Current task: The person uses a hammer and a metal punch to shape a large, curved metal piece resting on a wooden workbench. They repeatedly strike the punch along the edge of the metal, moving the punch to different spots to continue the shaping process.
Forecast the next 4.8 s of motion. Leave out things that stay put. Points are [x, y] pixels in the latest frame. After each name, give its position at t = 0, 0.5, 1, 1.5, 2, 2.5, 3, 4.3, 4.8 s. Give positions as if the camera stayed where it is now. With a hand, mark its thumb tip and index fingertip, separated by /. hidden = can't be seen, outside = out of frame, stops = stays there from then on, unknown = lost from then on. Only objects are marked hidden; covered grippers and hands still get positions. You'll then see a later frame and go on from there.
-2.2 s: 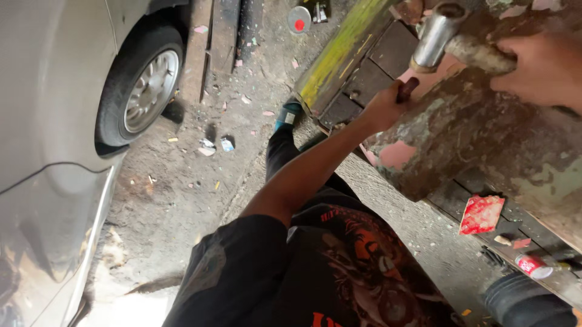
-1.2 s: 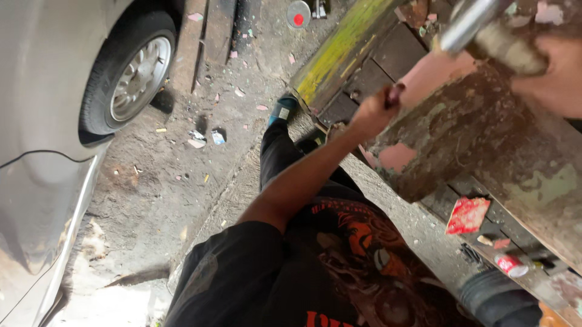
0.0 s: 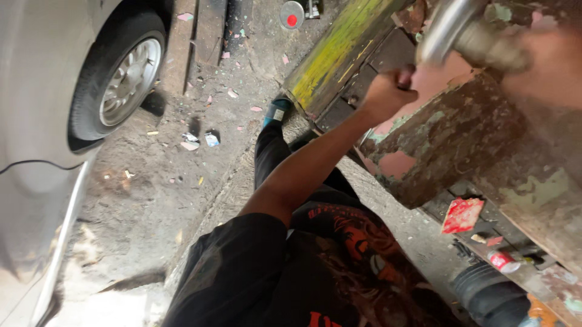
steel-headed hammer with wooden handle: [477, 44] [560, 18] [526, 14] outside [570, 15] [506, 63] [510, 69] [464, 86] [527, 76]
metal punch with dark red handle: [404, 79] [391, 76] [403, 78] [406, 82] [406, 87] [404, 90] [393, 91] [382, 92] [359, 87]
left hand: [412, 95]/[400, 90] [402, 91]/[388, 88] [412, 93]/[403, 89] [415, 99]/[400, 96] [416, 103]/[402, 97] [415, 105]/[404, 99] [404, 109]/[396, 103] [393, 111]/[376, 105] [375, 99]/[367, 95]
right hand: [498, 81]/[500, 55] [514, 71]/[524, 51] [506, 72]/[522, 42] [513, 65]/[527, 37] [535, 70]/[541, 53] [493, 110]/[504, 94] [495, 118]/[520, 90] [475, 137]/[489, 120] [509, 131]/[528, 111]

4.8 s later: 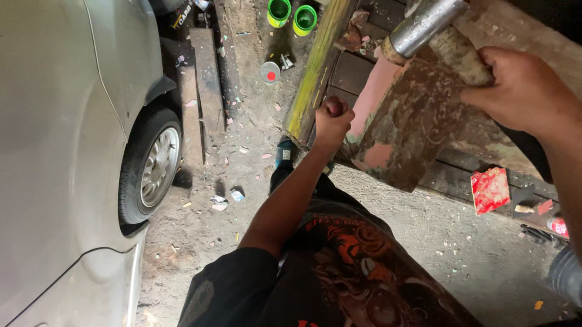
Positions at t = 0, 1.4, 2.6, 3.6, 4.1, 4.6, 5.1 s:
steel-headed hammer with wooden handle: [457, 53] [457, 56] [415, 84] [418, 77] [477, 54] [467, 56] [470, 32]
metal punch with dark red handle: [335, 107] [339, 107] [356, 125] [356, 109] [334, 114] [316, 120] [336, 121]
left hand: [352, 112]/[343, 111] [356, 112]/[344, 115] [370, 124]/[349, 125] [369, 120]/[349, 122] [351, 117]/[334, 122] [336, 122]/[327, 122] [355, 127]/[346, 129]
right hand: [466, 99]/[474, 79] [464, 100]/[476, 81] [440, 116]/[441, 93] [453, 116]/[449, 82] [481, 102]/[481, 80] [470, 102]/[473, 84] [457, 82]/[464, 58]

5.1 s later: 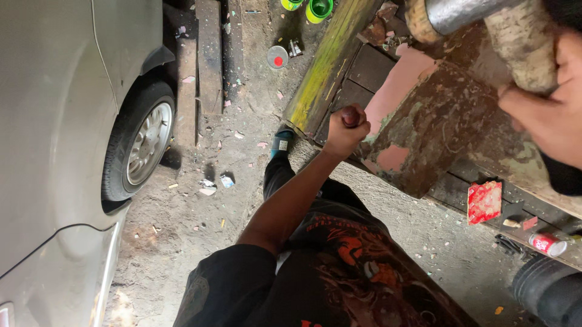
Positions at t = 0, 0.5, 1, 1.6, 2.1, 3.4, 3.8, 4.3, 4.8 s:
steel-headed hammer with wooden handle: [520, 41] [459, 79] [459, 71] [392, 95] [472, 82] [535, 144] outside [496, 63] [519, 73]
metal punch with dark red handle: [350, 117] [346, 133] [331, 120] [353, 130] [333, 123] [371, 84] [391, 89] [359, 116] [355, 105]
left hand: [369, 125]/[359, 127] [365, 138]/[351, 142] [350, 122]/[341, 123] [371, 134]/[358, 137] [355, 128]/[346, 129] [390, 94]/[376, 96] [406, 98]/[387, 99] [375, 123]/[364, 128] [374, 109]/[360, 111]
right hand: [495, 92]/[508, 68] [475, 128]/[485, 107] [473, 116]/[484, 99] [434, 111]/[425, 99] [474, 130]/[477, 111] [506, 178]/[514, 172] [544, 83]/[551, 87] [500, 107]/[513, 88] [525, 122]/[531, 101]

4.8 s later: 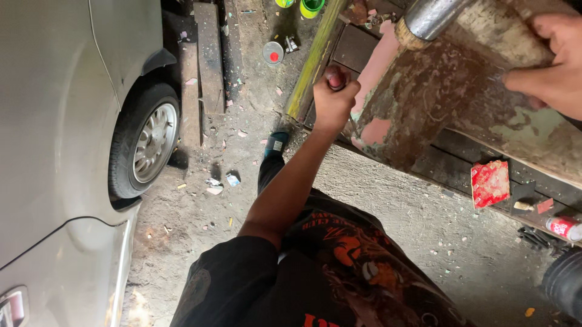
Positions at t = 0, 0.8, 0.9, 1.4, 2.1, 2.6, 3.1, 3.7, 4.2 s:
steel-headed hammer with wooden handle: [496, 27] [522, 15] [473, 10] [429, 5] [424, 66] [458, 55] [489, 49] [513, 164] [471, 221]
metal punch with dark red handle: [336, 79] [342, 85] [339, 87] [344, 91] [338, 115] [327, 102] [324, 97] [338, 84] [361, 83]
left hand: [355, 83]/[341, 85] [362, 86]/[344, 93] [362, 91]/[346, 96] [361, 96]/[352, 101] [356, 113]/[343, 119] [349, 101]/[341, 101] [345, 96]/[336, 98] [366, 86]/[352, 85] [386, 92]/[375, 87]
right hand: [507, 79]/[511, 56] [486, 44]/[498, 27] [451, 51]/[458, 22] [441, 54]/[433, 12] [448, 110]/[454, 75] [469, 108]/[471, 85] [494, 106]/[512, 82] [479, 194]/[490, 188] [440, 230]/[452, 225]

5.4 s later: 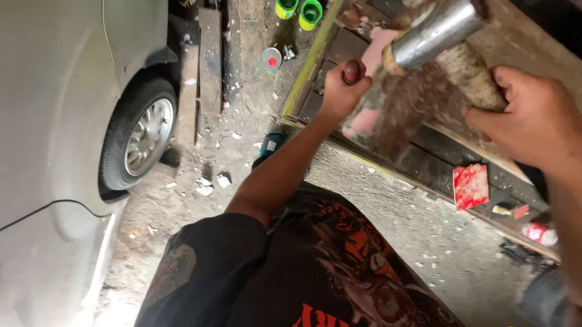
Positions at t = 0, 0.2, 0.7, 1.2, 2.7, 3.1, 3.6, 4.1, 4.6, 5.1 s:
steel-headed hammer with wooden handle: [464, 68] [422, 60] [409, 33] [410, 49] [455, 149] [460, 145] [461, 118] [444, 116] [437, 133] [433, 135]
metal punch with dark red handle: [351, 72] [345, 79] [365, 84] [361, 84] [354, 61] [362, 75] [376, 95] [355, 67] [356, 61] [357, 71]
left hand: [368, 81]/[359, 83] [364, 84]/[354, 86] [378, 91]/[369, 88] [376, 89]/[370, 89] [370, 71]/[364, 67] [375, 84]/[372, 79] [386, 105]/[383, 101] [370, 75]/[363, 74] [374, 67]/[365, 67] [374, 80]/[367, 78]
right hand: [464, 113]/[477, 96] [440, 99]/[451, 76] [429, 69]/[438, 48] [431, 84]/[439, 61] [437, 178]/[442, 174] [430, 173]/[439, 163] [436, 129]/[455, 124] [428, 144]/[439, 136] [416, 155]/[427, 144] [414, 156]/[424, 146]

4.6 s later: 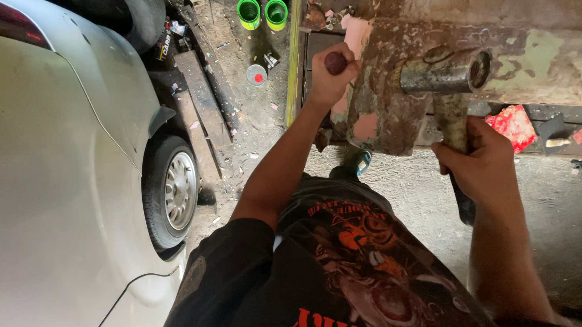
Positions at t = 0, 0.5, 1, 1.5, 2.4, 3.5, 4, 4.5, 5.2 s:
steel-headed hammer with wooden handle: [451, 114] [447, 119] [430, 108] [448, 125] [438, 127] [436, 136] [426, 137] [432, 126] [354, 80]
metal punch with dark red handle: [336, 64] [341, 73] [367, 87] [335, 71] [339, 81] [328, 88] [364, 102] [324, 85] [332, 87]
left hand: [358, 61]/[348, 65] [362, 74]/[354, 76] [384, 92]/[370, 91] [354, 72]/[346, 75] [359, 85]/[353, 85] [348, 88]/[341, 91] [384, 110]/[385, 100] [343, 84]/[338, 82] [355, 82]/[349, 62]
right hand: [436, 145]/[444, 129] [433, 148]/[441, 133] [429, 130]/[445, 110] [435, 151]/[442, 142] [428, 149]/[437, 138] [424, 162]/[431, 152] [419, 149]/[434, 133] [428, 153]/[437, 132] [392, 118]/[394, 94]

